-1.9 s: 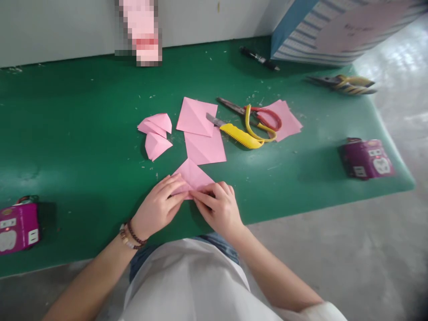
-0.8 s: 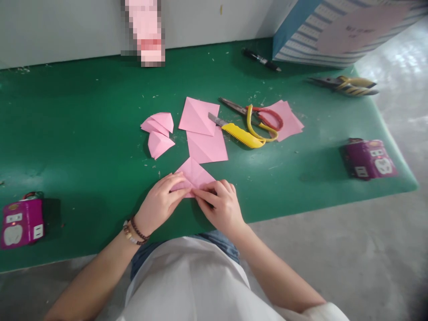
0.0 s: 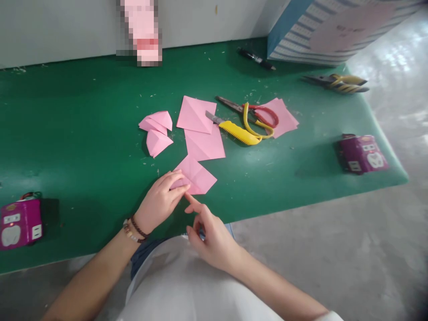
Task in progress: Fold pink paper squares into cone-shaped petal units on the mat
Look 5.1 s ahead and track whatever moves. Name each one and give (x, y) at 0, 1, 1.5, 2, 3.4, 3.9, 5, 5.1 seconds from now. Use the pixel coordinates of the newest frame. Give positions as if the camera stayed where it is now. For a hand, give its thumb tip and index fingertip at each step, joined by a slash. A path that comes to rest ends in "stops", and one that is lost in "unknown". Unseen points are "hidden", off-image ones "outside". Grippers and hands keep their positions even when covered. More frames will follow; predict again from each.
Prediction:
left hand: (182, 191)/(190, 187) (173, 191)/(193, 187) (175, 190)/(191, 187) (172, 191)/(190, 188) (181, 202)/(192, 200) stops
right hand: (192, 228)/(186, 215) (201, 190)/(200, 194) (188, 192)/(190, 201) (188, 197)/(187, 197) (194, 187)/(193, 190) (195, 186)/(193, 189) (203, 221)/(201, 216) (203, 223)/(202, 216)

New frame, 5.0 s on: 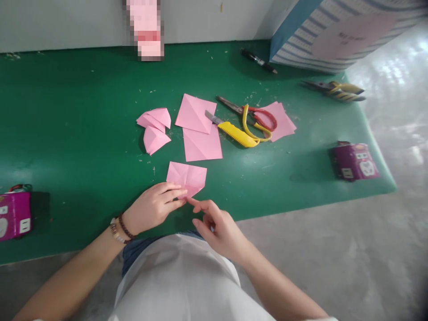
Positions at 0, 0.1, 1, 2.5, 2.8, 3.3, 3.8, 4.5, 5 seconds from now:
pink paper square: (185, 179) (186, 179) (186, 180) (194, 183) stops
left hand: (175, 202)/(187, 203) (176, 202)/(187, 202) (171, 201)/(189, 193) (182, 208)/(185, 198) (182, 211)/(189, 200) (183, 214)/(191, 198) (182, 215)/(190, 200) (184, 215)/(190, 200) (186, 217)/(189, 201)
right hand: (197, 220)/(195, 215) (197, 222)/(196, 216) (200, 192)/(200, 194) (202, 198)/(195, 196) (198, 189)/(196, 188) (194, 185)/(194, 186) (194, 185)/(193, 186) (213, 188)/(209, 185) (194, 220)/(198, 217)

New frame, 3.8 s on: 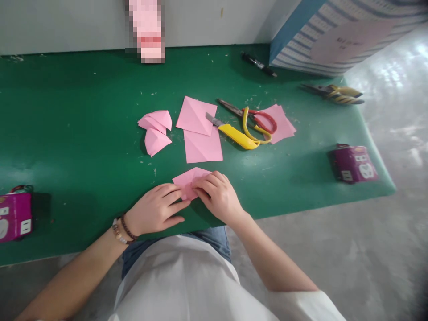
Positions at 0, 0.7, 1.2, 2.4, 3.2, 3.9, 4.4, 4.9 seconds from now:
left hand: (183, 217)/(190, 202) (185, 216)/(190, 202) (187, 219)/(190, 202) (186, 221)/(191, 190) (186, 216)/(189, 196) (186, 214)/(187, 189) (183, 209)/(185, 194) (181, 211)/(183, 201)
right hand: (195, 186)/(193, 187) (214, 189)/(210, 187) (195, 221)/(199, 219) (188, 201)/(188, 204) (211, 194)/(202, 195) (206, 198)/(195, 196) (199, 203)/(193, 203) (199, 194)/(195, 196)

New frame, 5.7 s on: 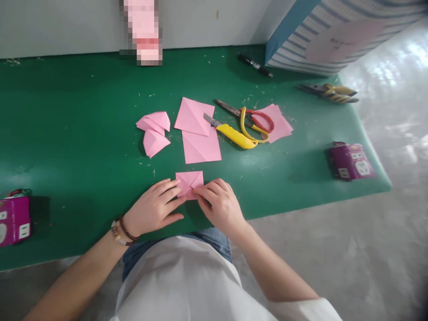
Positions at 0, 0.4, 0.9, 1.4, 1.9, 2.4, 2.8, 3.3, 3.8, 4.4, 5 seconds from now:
left hand: (183, 214)/(186, 199) (184, 213)/(191, 195) (182, 212)/(190, 195) (181, 211)/(187, 191) (179, 210)/(186, 203) (176, 206)/(188, 201) (178, 206)/(186, 202) (181, 212)/(190, 198) (181, 217)/(189, 198) stops
right hand: (198, 193)/(194, 193) (200, 193)/(194, 193) (199, 193)/(194, 192) (198, 196)/(189, 190) (198, 195)/(187, 189) (199, 196)/(187, 190) (199, 195)/(188, 191) (206, 195)/(201, 195) (192, 226)/(191, 221) (199, 222)/(198, 218) (219, 216)/(222, 219)

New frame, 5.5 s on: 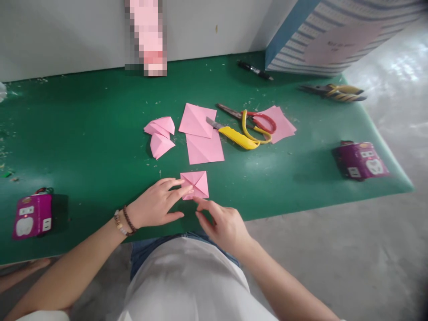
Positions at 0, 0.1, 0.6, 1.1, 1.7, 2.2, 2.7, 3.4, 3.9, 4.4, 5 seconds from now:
pink paper square: (195, 185) (194, 185) (194, 185) (194, 184) (194, 184) (196, 186) (196, 180) (191, 179) (191, 170) (190, 174) (179, 172)
left hand: (183, 213)/(190, 187) (184, 213)/(191, 187) (177, 209)/(192, 186) (175, 206)/(192, 187) (179, 208)/(193, 198) (189, 196)/(192, 186) (190, 183)/(195, 167) (177, 176)/(182, 159) (183, 173)/(183, 161) (182, 175)/(183, 163) (178, 165)/(185, 168)
right hand: (203, 211)/(199, 209) (196, 213)/(192, 211) (195, 194)/(194, 198) (185, 200)/(188, 206) (201, 195)/(201, 197) (206, 187)/(199, 179) (208, 181)/(200, 167) (201, 165)/(203, 155) (194, 168)/(195, 166) (205, 175)/(198, 165) (194, 178)/(182, 171)

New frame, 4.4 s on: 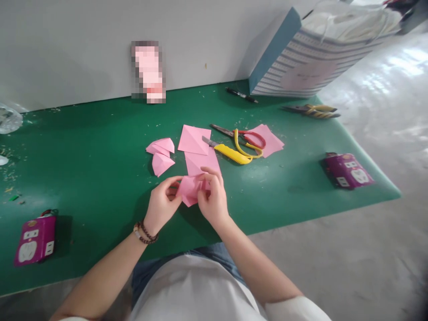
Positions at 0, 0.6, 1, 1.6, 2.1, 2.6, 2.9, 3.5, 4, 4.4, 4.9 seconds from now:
pink paper square: (191, 190) (180, 189) (178, 188) (177, 191) (182, 192) (185, 192) stops
left hand: (183, 192)/(184, 179) (179, 183)/(185, 185) (178, 181)/(186, 180) (180, 182)/(184, 181) (183, 187)/(187, 180) (192, 200)/(193, 182) (189, 195)/(194, 184) (180, 190)/(187, 183) (170, 191)/(182, 181) (175, 192)/(185, 184) (181, 191)/(186, 191)
right hand: (205, 191)/(198, 181) (194, 194)/(183, 189) (188, 198)/(178, 197) (190, 196)/(181, 198) (192, 195)/(183, 191) (196, 189)/(189, 188) (193, 189)/(187, 184) (194, 189)/(188, 184) (191, 192)/(189, 186) (191, 189)/(187, 189) (193, 189)/(189, 186)

